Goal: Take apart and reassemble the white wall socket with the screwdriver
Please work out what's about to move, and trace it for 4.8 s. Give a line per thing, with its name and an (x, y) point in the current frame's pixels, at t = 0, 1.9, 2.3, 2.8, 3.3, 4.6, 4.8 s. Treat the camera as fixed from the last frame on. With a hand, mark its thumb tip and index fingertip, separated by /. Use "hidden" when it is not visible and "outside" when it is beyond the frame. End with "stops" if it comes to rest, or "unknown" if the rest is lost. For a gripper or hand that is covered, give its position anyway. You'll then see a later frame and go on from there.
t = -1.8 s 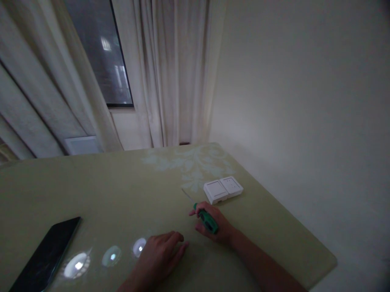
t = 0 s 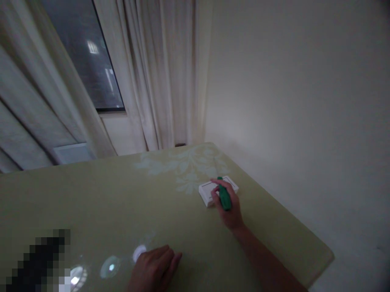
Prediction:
green-handled screwdriver: (223, 191) (203, 199) (203, 202) (207, 198) (204, 200) (208, 218) (192, 221)
switch box with dark inner plate: (208, 195) (208, 195) (208, 195) (208, 195) (208, 195) (165, 253) (166, 251)
white wall socket unit: (230, 186) (191, 215) (195, 217) (192, 216) (191, 214) (192, 205) (192, 205)
white square cover frame: (208, 191) hidden (130, 215) stops
white square cover frame: (230, 182) (192, 212) (194, 212) (170, 200) (154, 192) (153, 187) (153, 187)
white rectangular switch rocker: hidden (175, 237) (175, 237) (175, 237) (175, 237) (169, 251) (169, 250)
right hand: (213, 192)/(213, 182) (199, 206)/(195, 196) (197, 206)/(195, 199) (196, 199)/(197, 194) (195, 201)/(195, 195) (207, 205)/(211, 211) (186, 211)/(194, 216)

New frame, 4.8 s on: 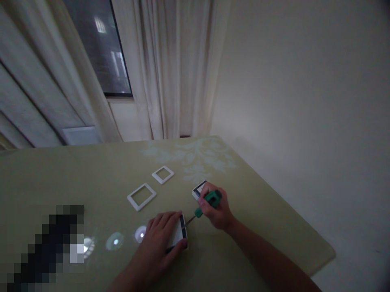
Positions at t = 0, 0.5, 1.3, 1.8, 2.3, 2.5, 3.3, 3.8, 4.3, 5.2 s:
green-handled screwdriver: (203, 208) (198, 203) (209, 209) (213, 214) (204, 212) (206, 208) (211, 217) (214, 210) (212, 211) (191, 212)
white rectangular switch rocker: (178, 233) (179, 234) (179, 234) (179, 236) (178, 235) (178, 236) (178, 237) (167, 225) (146, 214) (147, 218)
left hand: (185, 238)/(184, 215) (183, 235)/(184, 214) (184, 230)/(187, 214) (182, 229)/(185, 213) (182, 231)/(185, 214) (181, 232)/(184, 215) (182, 233)/(185, 216) (176, 223)/(169, 205) (155, 211)/(152, 200) (185, 235)/(185, 216)
right hand: (197, 199)/(205, 204) (187, 201)/(197, 188) (213, 188)/(214, 201) (224, 194)/(220, 207) (208, 202)/(209, 207) (210, 189)/(209, 200) (221, 196)/(217, 208) (224, 191)/(220, 202) (223, 192)/(219, 203) (193, 193)/(196, 205)

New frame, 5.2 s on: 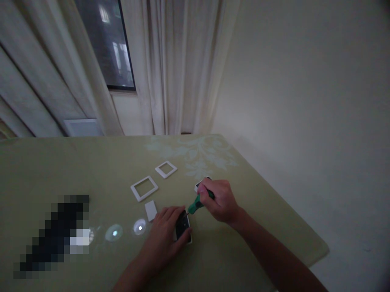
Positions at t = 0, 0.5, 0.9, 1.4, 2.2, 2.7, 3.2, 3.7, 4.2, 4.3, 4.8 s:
green-handled screwdriver: (196, 205) (194, 207) (195, 204) (200, 203) (206, 209) (211, 208) (213, 205) stops
white rectangular switch rocker: hidden hidden hidden hidden hidden hidden hidden (157, 230) (136, 258) (140, 253) (154, 201)
left hand: (187, 228)/(187, 210) (187, 225)/(188, 210) (187, 224)/(188, 210) (186, 224)/(188, 210) (187, 225)/(188, 211) (185, 223)/(185, 213) (181, 220)/(182, 212) (168, 236)/(178, 214) (136, 247)/(138, 236) (132, 258)/(134, 251) (153, 203)/(155, 202)
right hand: (198, 188)/(201, 199) (197, 185)/(203, 199) (200, 181)/(203, 194) (211, 177)/(208, 192) (221, 186)/(215, 199) (228, 184)/(221, 198) (227, 182)/(222, 195) stops

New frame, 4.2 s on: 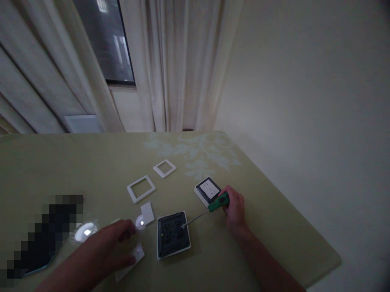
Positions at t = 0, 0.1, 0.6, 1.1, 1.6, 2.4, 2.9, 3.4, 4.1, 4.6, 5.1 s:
green-handled screwdriver: (212, 207) (213, 206) (213, 207) (213, 209) (211, 209) (216, 214) (215, 214) (190, 213) (192, 215) (188, 224) (192, 208)
white rectangular switch rocker: (147, 213) (147, 213) (147, 213) (147, 213) (159, 200) stops
white rectangular switch rocker: (130, 262) (136, 256) (151, 202) (149, 210) (151, 202) (146, 204) stops
left hand: (132, 250)/(134, 238) (127, 262)/(130, 253) (149, 204)/(153, 203) (152, 213)/(160, 204) (159, 205)/(162, 200) (181, 249)/(183, 214) stops
right hand: (226, 185)/(223, 196) (227, 185)/(223, 196) (228, 184)/(223, 197) (229, 185)/(223, 198) (229, 185)/(222, 197) (238, 192)/(227, 203) (234, 191)/(226, 204) (185, 211)/(185, 211) (188, 223)/(181, 217) (180, 229)/(179, 223) (181, 214)/(184, 210)

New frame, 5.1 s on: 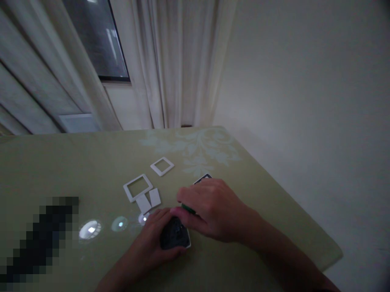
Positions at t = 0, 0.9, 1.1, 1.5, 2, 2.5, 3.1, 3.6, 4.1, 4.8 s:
green-handled screwdriver: (188, 208) (184, 207) (183, 206) (182, 206) (180, 207) (181, 206) (177, 207) (181, 209) (180, 209) (189, 202)
switch box with dark inner plate: (174, 234) (171, 234) (173, 232) (172, 233) (174, 238) (174, 244) (174, 244) (174, 244) (174, 244) (173, 237)
left hand: (180, 245)/(181, 214) (179, 241)/(182, 217) (179, 243)/(180, 214) (179, 243)/(181, 212) (178, 230)/(181, 216) (181, 217)/(174, 228) (179, 220)/(185, 220) (183, 220)/(178, 229) (185, 221)/(176, 225) (163, 253)/(171, 216)
right hand: (175, 215)/(180, 210) (171, 222)/(166, 209) (173, 212)/(168, 197) (177, 213)/(169, 196) (184, 218)/(164, 202) (170, 220)/(168, 202) (175, 221)/(172, 209) (173, 222)/(172, 209) (168, 222)/(171, 209) (176, 200)/(175, 190)

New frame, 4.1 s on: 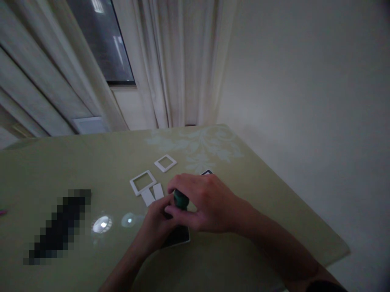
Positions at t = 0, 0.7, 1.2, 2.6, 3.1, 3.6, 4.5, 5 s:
green-handled screwdriver: (180, 200) (187, 192) (172, 199) (173, 215) (171, 218) (177, 204) (176, 210) (178, 213)
switch box with dark inner plate: (175, 233) (175, 227) (178, 228) (180, 231) (178, 226) (185, 226) (182, 227) (180, 227)
left hand: (186, 213)/(177, 217) (166, 243)/(173, 209) (175, 243)/(179, 208) (183, 236)/(187, 216) (182, 234)/(186, 210) (183, 236)/(185, 211) unknown
right hand: (167, 211)/(170, 199) (174, 190)/(174, 181) (159, 205)/(160, 197) (161, 224)/(166, 213) (165, 223)/(164, 215) (168, 208)/(173, 208) (169, 215)/(172, 210) (172, 216)/(166, 210)

